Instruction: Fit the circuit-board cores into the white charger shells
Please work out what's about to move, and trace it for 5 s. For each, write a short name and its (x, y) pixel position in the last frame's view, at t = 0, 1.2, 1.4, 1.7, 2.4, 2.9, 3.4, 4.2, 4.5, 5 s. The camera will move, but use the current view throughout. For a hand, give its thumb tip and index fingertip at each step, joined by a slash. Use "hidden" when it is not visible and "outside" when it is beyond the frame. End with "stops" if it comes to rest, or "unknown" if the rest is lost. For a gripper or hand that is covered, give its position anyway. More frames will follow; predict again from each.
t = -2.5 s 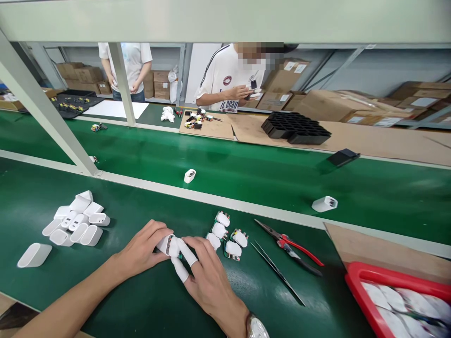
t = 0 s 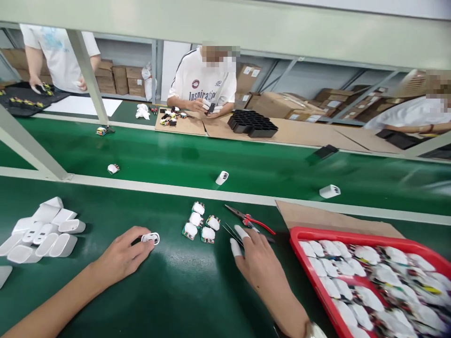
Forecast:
white charger shell: (150, 239) (144, 243) (145, 243) (149, 242) (157, 196) (162, 172) stops
white-topped circuit-board core: (113, 168) (113, 168) (113, 168) (113, 168) (113, 168) (207, 203) (162, 248) (150, 277) (157, 258) (152, 244)
metal tweezers: (233, 233) (159, 241) (184, 221) (225, 223) (231, 231) stops
left hand: (148, 247)/(152, 251) (148, 245)/(147, 233) (148, 249)/(152, 239) (149, 246)/(153, 250) (151, 169)/(148, 166) (182, 201)/(184, 192) (82, 237)/(74, 232) (143, 239)/(139, 247) (146, 252)/(145, 223) (145, 243)/(150, 217)
right hand: (235, 239)/(231, 228) (173, 242)/(168, 250) (196, 230)/(188, 226) (230, 231)/(223, 225) (179, 238)/(190, 219) (185, 228)/(192, 212) (180, 239)/(172, 236) (165, 255)/(158, 236) (168, 258)/(157, 240) (176, 255)/(162, 245)

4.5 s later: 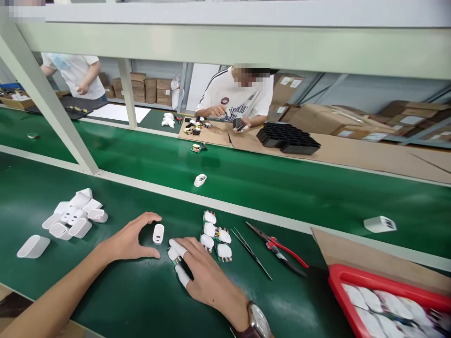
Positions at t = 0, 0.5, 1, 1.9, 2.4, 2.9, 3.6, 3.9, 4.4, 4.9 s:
white charger shell: (159, 234) (158, 231) (157, 239) (162, 243) (162, 246) (170, 246) (171, 245) (175, 244) (181, 243) (162, 169)
left hand: (159, 251)/(161, 223) (159, 243)/(166, 218) (164, 248)/(170, 227) (169, 252)/(173, 235) (170, 256)/(176, 239) (170, 253)/(172, 246) (167, 248)/(168, 244) (168, 254)/(175, 249) (168, 239)/(168, 239) (154, 167)/(152, 167)
right hand: (180, 263)/(171, 242) (188, 261)/(175, 249) (184, 254)/(177, 239) (180, 256)/(173, 248) (172, 258)/(169, 248) (173, 254)/(167, 244) (178, 252)/(173, 238) (189, 246)/(184, 228) (200, 241)/(189, 229) (212, 230)/(212, 234)

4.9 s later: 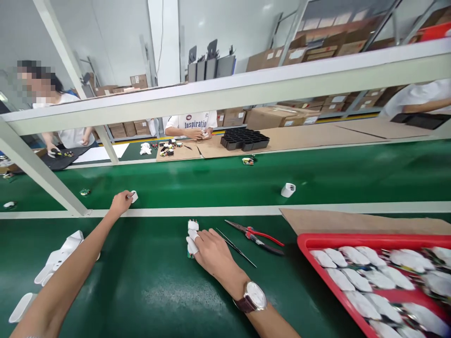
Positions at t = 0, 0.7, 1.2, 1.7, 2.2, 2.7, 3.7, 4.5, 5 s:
white charger shell: (133, 196) (225, 192) stops
white charger shell: (23, 308) (23, 314) (147, 249) (155, 253) (152, 253) (157, 256) (153, 230) (179, 192) (179, 192)
white-topped circuit-board core: hidden (172, 256) (171, 265) (165, 253) (164, 257) (163, 259) hidden hidden hidden
white-topped circuit-board core: (85, 192) (85, 192) (85, 192) (85, 192) (85, 192) (85, 192) (85, 192) (159, 187) (157, 254)
left hand: (135, 195)/(133, 195) (30, 319)/(22, 326) (152, 260)/(151, 257) (158, 266)/(158, 238) (158, 266)/(160, 240) (160, 278)/(166, 250) (147, 228)/(147, 233) (157, 189)/(158, 190) (134, 243)/(137, 239)
right hand: (193, 238)/(194, 242) (177, 261)/(172, 258) (176, 272)/(170, 257) (175, 260)/(165, 248) (181, 267)/(173, 271) (165, 270)/(162, 262) (177, 270)/(165, 260) (171, 272)/(167, 261) (172, 264)/(165, 252)

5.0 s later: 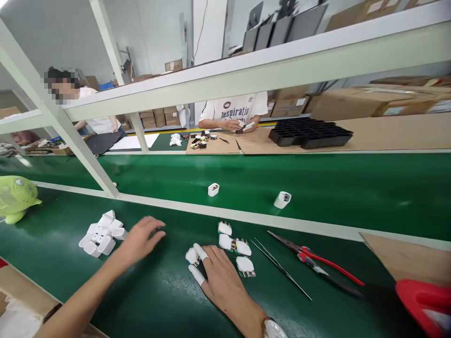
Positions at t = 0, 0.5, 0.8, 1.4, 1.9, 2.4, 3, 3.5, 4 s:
white charger shell: hidden hidden (137, 239) (171, 240) (178, 249) (185, 258) stops
white-topped circuit-board core: (192, 255) (180, 254) (183, 250) (188, 249) (177, 228) (171, 229) (168, 227) stops
left hand: (161, 232)/(163, 228) (149, 234)/(151, 235) (139, 243)/(142, 224) (178, 255)/(176, 229) (178, 261)/(182, 231) (191, 270)/(194, 238) (185, 262)/(188, 252) (191, 268)/(185, 250) (190, 264)/(186, 250)
right hand: (198, 262)/(192, 249) (193, 270)/(188, 254) (201, 273)/(193, 261) (205, 268)/(192, 258) (203, 258)/(194, 242) (199, 262)/(195, 245) (199, 263)/(191, 246) (199, 266)/(191, 249) (197, 269)/(189, 254)

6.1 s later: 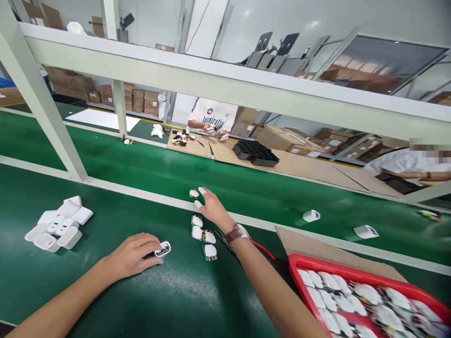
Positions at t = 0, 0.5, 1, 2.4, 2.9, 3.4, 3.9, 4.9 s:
white charger shell: (162, 249) (153, 248) (156, 244) (170, 256) (167, 251) (162, 249) (145, 183) (219, 198)
white-topped circuit-board core: (194, 193) (164, 217) (164, 222) (164, 222) (164, 222) (164, 222) (167, 227) (167, 233)
metal tweezers: (225, 243) (225, 243) (227, 239) (175, 258) (212, 240) (206, 237) (234, 253) (234, 253)
left hand: (161, 260)/(163, 253) (155, 270)/(166, 256) (162, 259)/(167, 250) (168, 260)/(165, 251) (163, 256)/(167, 249) (167, 257)/(172, 260) (152, 184)/(148, 186) (118, 204)/(120, 199)
right hand: (198, 201)/(197, 192) (158, 230)/(163, 223) (237, 242)/(235, 234) (189, 273)/(182, 278) (220, 248)/(211, 238) (212, 239)/(204, 228) (171, 238)/(165, 227) (168, 238)/(170, 234)

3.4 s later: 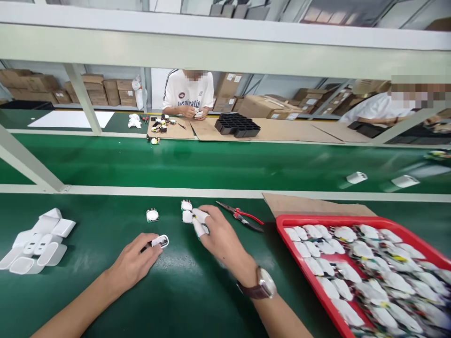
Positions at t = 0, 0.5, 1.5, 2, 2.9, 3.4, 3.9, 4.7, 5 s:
white charger shell: (160, 242) (129, 181) (207, 180) stops
white charger shell: hidden hidden (95, 207) (141, 228) (147, 235) (152, 238) (152, 238) (145, 224) (135, 174)
white-topped circuit-board core: (152, 215) (156, 221) (158, 227) (159, 239) (156, 236) (154, 237) hidden hidden hidden
metal tweezers: (197, 222) (225, 230) stops
left hand: (157, 251)/(163, 253) (131, 182)/(128, 184) (94, 211)/(96, 206) (144, 240)/(146, 217) (147, 241)/(150, 217) (150, 248)/(153, 223) (148, 244)/(154, 242) (141, 217)/(142, 221) (140, 179)/(136, 179)
right hand: (200, 223)/(191, 214) (161, 231)/(153, 221) (158, 231)/(160, 227) (173, 243)/(155, 231) (169, 244)/(159, 240) (157, 247)/(151, 241) (160, 242)/(151, 236) (179, 222)/(171, 212) (188, 213)/(180, 206)

